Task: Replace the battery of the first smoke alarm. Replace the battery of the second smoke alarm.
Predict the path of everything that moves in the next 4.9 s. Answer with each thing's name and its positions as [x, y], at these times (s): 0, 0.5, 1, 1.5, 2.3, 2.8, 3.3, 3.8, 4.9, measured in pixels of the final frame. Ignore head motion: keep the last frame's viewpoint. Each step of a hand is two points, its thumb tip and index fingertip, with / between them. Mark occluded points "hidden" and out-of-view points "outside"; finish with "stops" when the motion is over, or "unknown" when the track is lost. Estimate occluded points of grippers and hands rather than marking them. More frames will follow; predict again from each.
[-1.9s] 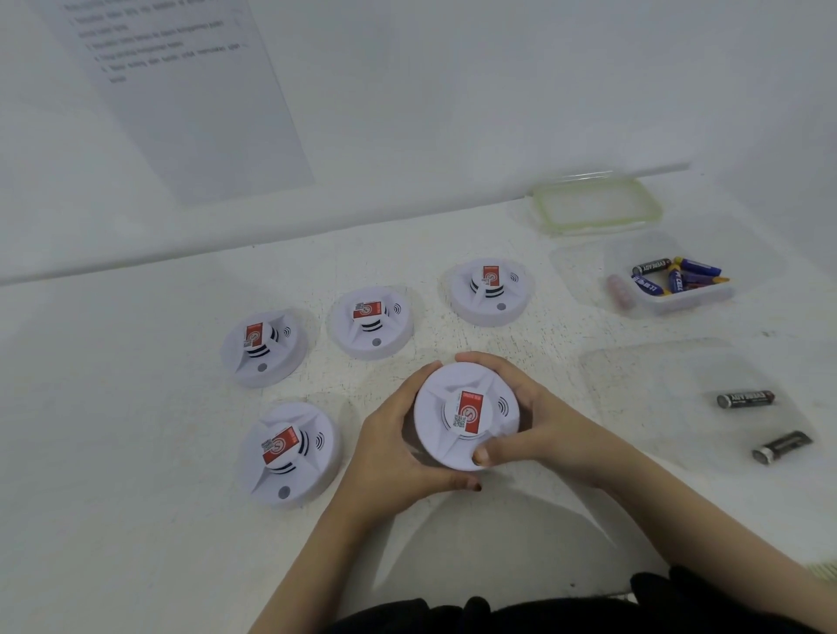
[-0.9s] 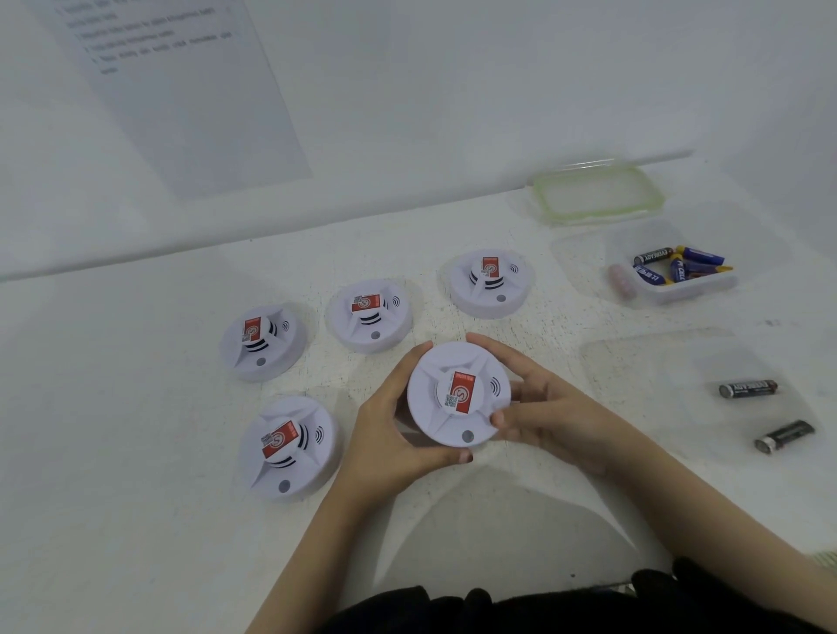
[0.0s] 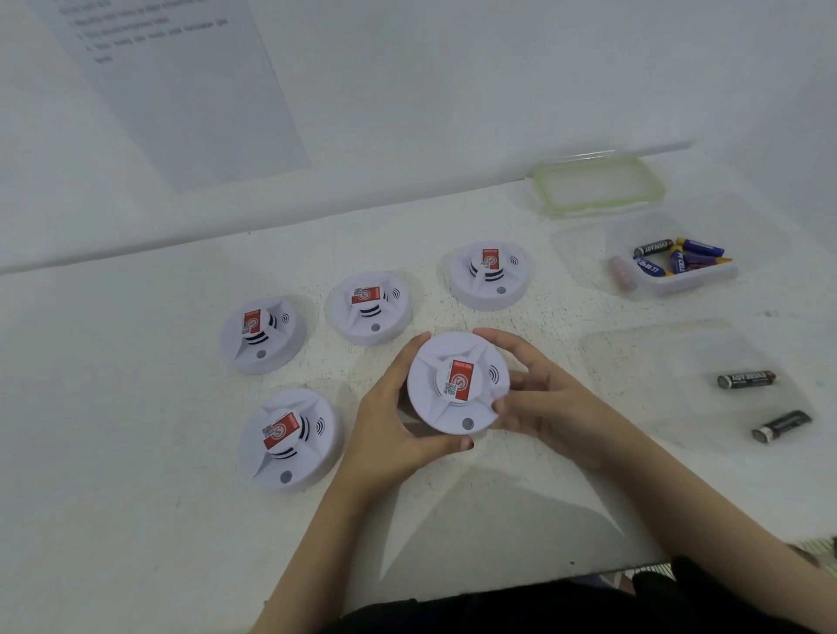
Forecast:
white round smoke alarm: [458, 382] [452, 387] [450, 392] [454, 395] [463, 412] [484, 418] [461, 436] stops
white round smoke alarm: [290, 438] [290, 438] [290, 438] [290, 438] [290, 438] [290, 438] [300, 432] [345, 387] [474, 410]
left hand: [470, 436]/[435, 336] [469, 436]/[430, 338] [462, 429]/[427, 339] [461, 430]/[428, 338] [472, 440]/[444, 345] [486, 446]/[437, 340] [336, 475]/[327, 385] [364, 406]/[314, 342] [503, 479]/[453, 352]
right hand: [492, 409]/[469, 339] [493, 411]/[469, 342] [494, 404]/[472, 342] [494, 403]/[474, 341] [499, 409]/[491, 350] [521, 405]/[511, 359] [516, 405]/[508, 362] [534, 384]/[526, 339] [507, 458]/[478, 354]

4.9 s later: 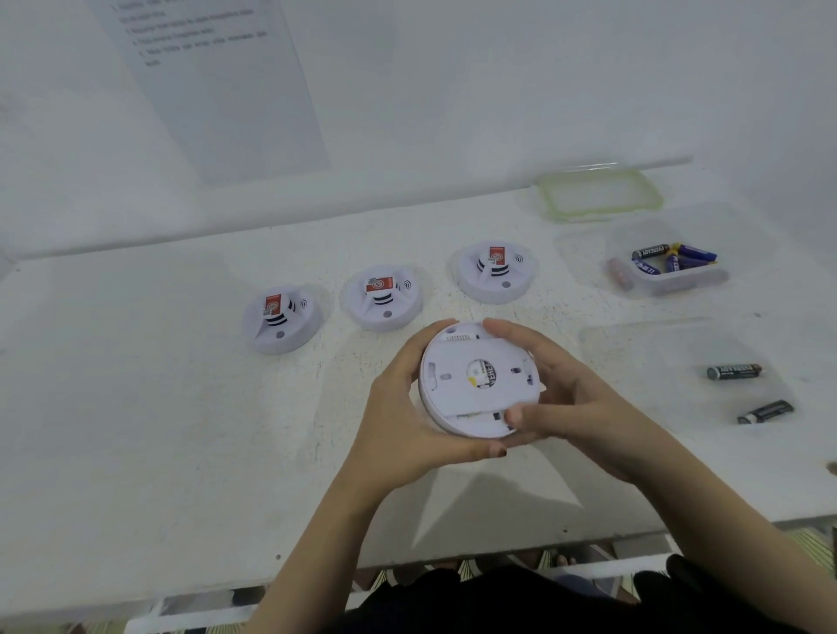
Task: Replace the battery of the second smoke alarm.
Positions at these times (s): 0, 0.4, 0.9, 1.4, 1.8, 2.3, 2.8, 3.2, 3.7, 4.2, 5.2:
white round smoke alarm: [479, 379] [475, 393] [466, 402] [463, 414] [420, 409] [356, 428] [353, 431] [317, 415] [321, 382] [418, 349] [614, 294]
white plastic mounting plate: [481, 376] [477, 388] [466, 400] [465, 412] [425, 406] [365, 423] [363, 427] [377, 417] [404, 443] stops
black Eveready AA battery: hidden hidden hidden hidden hidden hidden hidden hidden [352, 373] [449, 343] [643, 297]
black Eveready AA battery: hidden hidden hidden hidden hidden hidden hidden hidden [337, 376] [435, 343] [630, 296]
left hand: [503, 440]/[460, 329] [488, 471]/[457, 340] [496, 471]/[457, 339] [475, 485]/[460, 348] [435, 475]/[420, 352] [382, 480]/[353, 369] [382, 475]/[352, 373] [361, 459]/[318, 364] [361, 435]/[309, 334] [455, 403]/[404, 295] [644, 345]/[586, 232]
right hand: [507, 421]/[484, 329] [483, 436]/[454, 351] [477, 452]/[438, 367] [485, 464]/[430, 381] [448, 437]/[425, 366] [383, 454]/[362, 381] [379, 453]/[366, 395] [403, 442]/[379, 387] [391, 407]/[370, 357] [469, 347]/[441, 312] [639, 286]/[653, 263]

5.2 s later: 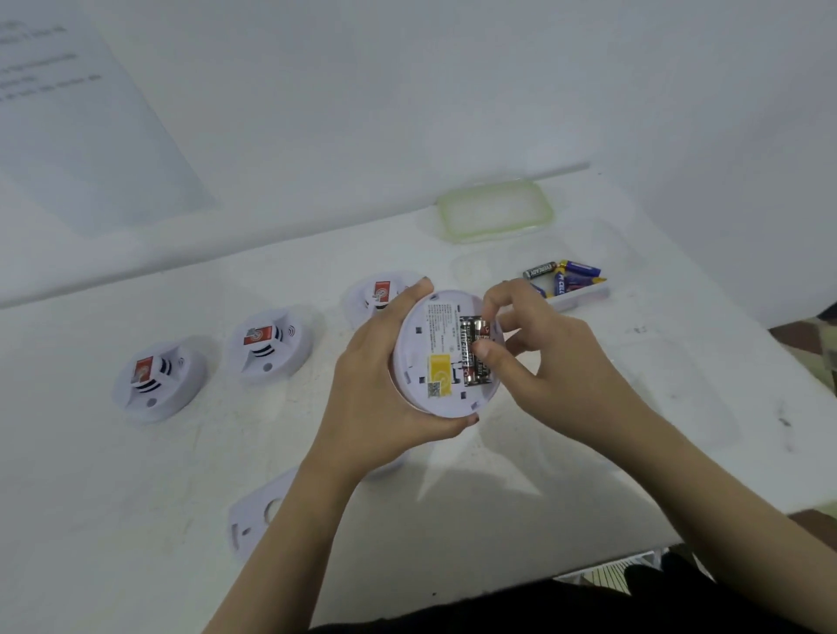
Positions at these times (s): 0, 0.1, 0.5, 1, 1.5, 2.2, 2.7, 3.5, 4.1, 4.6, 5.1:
white round smoke alarm: [447, 353] [462, 344] [530, 349] [520, 338] [553, 355] [556, 349] [548, 360] [548, 355] [515, 285] [504, 270] [507, 274]
black Eveready AA battery: [483, 349] [494, 340] [547, 351] [585, 385] [595, 441] stops
black Eveready AA battery: [468, 350] [479, 343] [537, 351] [521, 335] [551, 352] [552, 355] [547, 361] [561, 359] [562, 396] stops
blue and yellow AA battery: [560, 281] [560, 281] [560, 281] [560, 281] [560, 281] [560, 281] [560, 281] [560, 281] hidden hidden [557, 238]
left hand: [482, 403]/[424, 283] [494, 394]/[437, 274] [560, 397]/[507, 280] [562, 395]/[494, 279] [591, 411]/[536, 289] [601, 403]/[546, 286] [586, 421]/[542, 298] [578, 412]/[538, 294] [559, 330]/[484, 242] [538, 307]/[471, 235] [546, 309]/[473, 240]
right hand: [475, 340]/[479, 319] [494, 337]/[483, 301] [568, 330]/[562, 311] [607, 370]/[605, 360] [589, 377]/[557, 307] [589, 374]/[557, 326] [579, 384]/[549, 338] [598, 378]/[560, 341] [601, 285]/[578, 278] [555, 281]/[585, 264] [560, 231]/[563, 214]

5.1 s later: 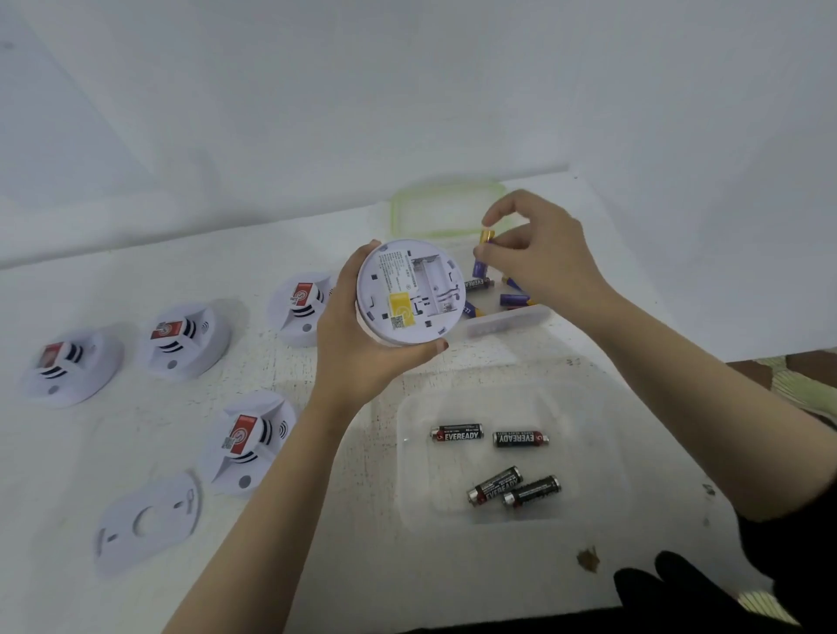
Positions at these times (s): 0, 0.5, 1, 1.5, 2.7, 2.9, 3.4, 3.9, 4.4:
white round smoke alarm: [411, 292] [419, 284] [422, 287] [389, 276] [387, 300] [392, 308] [356, 343] [237, 380] [38, 471]
blue and yellow AA battery: [483, 254] [453, 264] [462, 286] [419, 270] [423, 282] [427, 294] [388, 323] [257, 362] [11, 467]
blue and yellow AA battery: [513, 282] [513, 282] [513, 282] [513, 282] [411, 303] [409, 306] [365, 339] [226, 376] [11, 471]
left hand: [445, 336]/[382, 249] [457, 339]/[398, 244] [471, 335]/[398, 229] [430, 325]/[360, 228] [435, 351]/[359, 260] [436, 362]/[354, 263] [405, 400]/[321, 295] [285, 431]/[208, 324] [89, 537]/outside
right hand: [481, 247]/[486, 227] [446, 274]/[442, 238] [479, 278]/[457, 251] [525, 236]/[502, 242] [419, 317]/[407, 303] [416, 330]/[405, 224] [384, 362]/[357, 254] [265, 393]/[239, 294] [90, 476]/[39, 387]

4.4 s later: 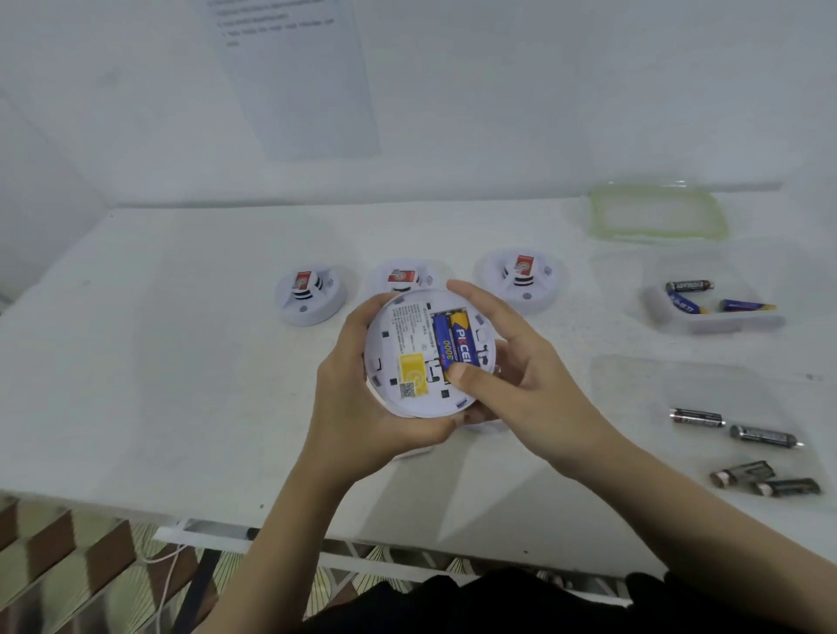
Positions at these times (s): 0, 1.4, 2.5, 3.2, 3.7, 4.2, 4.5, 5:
white round smoke alarm: [429, 353] [293, 380] [294, 380] [302, 380] [300, 380] [297, 379] [298, 379] [287, 379]
white plastic mounting plate: [416, 452] [349, 389] [290, 379] [292, 378] [295, 377] [300, 376] [302, 375] [290, 378]
blue and yellow AA battery: [463, 339] [320, 381] hidden hidden hidden hidden hidden hidden
blue and yellow AA battery: [443, 344] [306, 380] hidden hidden hidden hidden hidden hidden
left hand: [466, 414]/[411, 299] [309, 429]/[277, 349] [303, 427]/[282, 344] [300, 430]/[284, 346] [302, 430]/[283, 345] [305, 423]/[281, 346] [306, 420]/[282, 346] [303, 412]/[270, 339]
right hand: [448, 369]/[445, 286] [326, 410]/[348, 368] [285, 402]/[298, 355] [304, 404]/[292, 351] [301, 402]/[310, 347] [295, 398]/[320, 352] [289, 396]/[328, 364] [256, 405]/[295, 310]

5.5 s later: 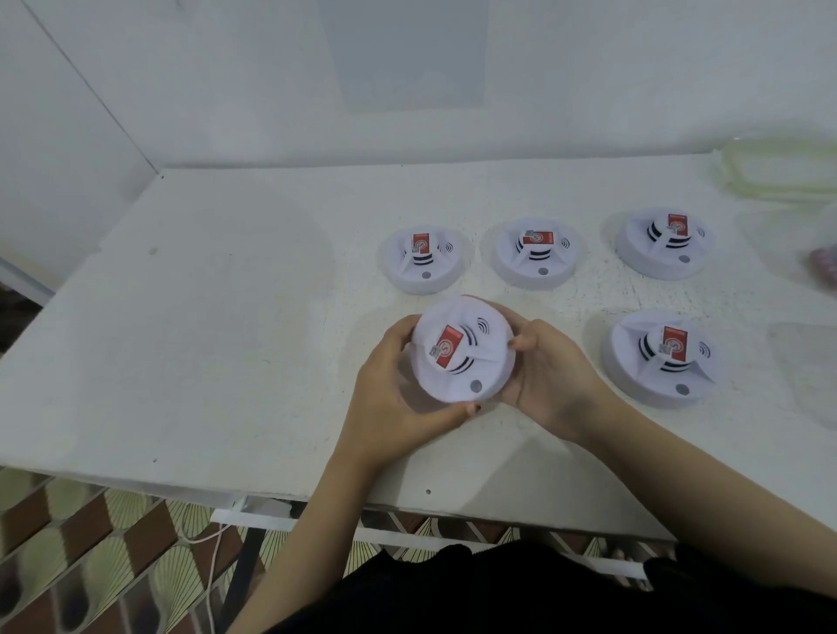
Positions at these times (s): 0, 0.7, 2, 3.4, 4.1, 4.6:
left hand: [478, 397]/[438, 317] [474, 390]/[430, 310] [471, 392]/[427, 309] [448, 376]/[415, 315] [438, 363]/[414, 316] [447, 372]/[419, 313]
right hand: [498, 345]/[453, 311] [472, 390]/[466, 299] [474, 389]/[470, 299] [493, 370]/[473, 296] stops

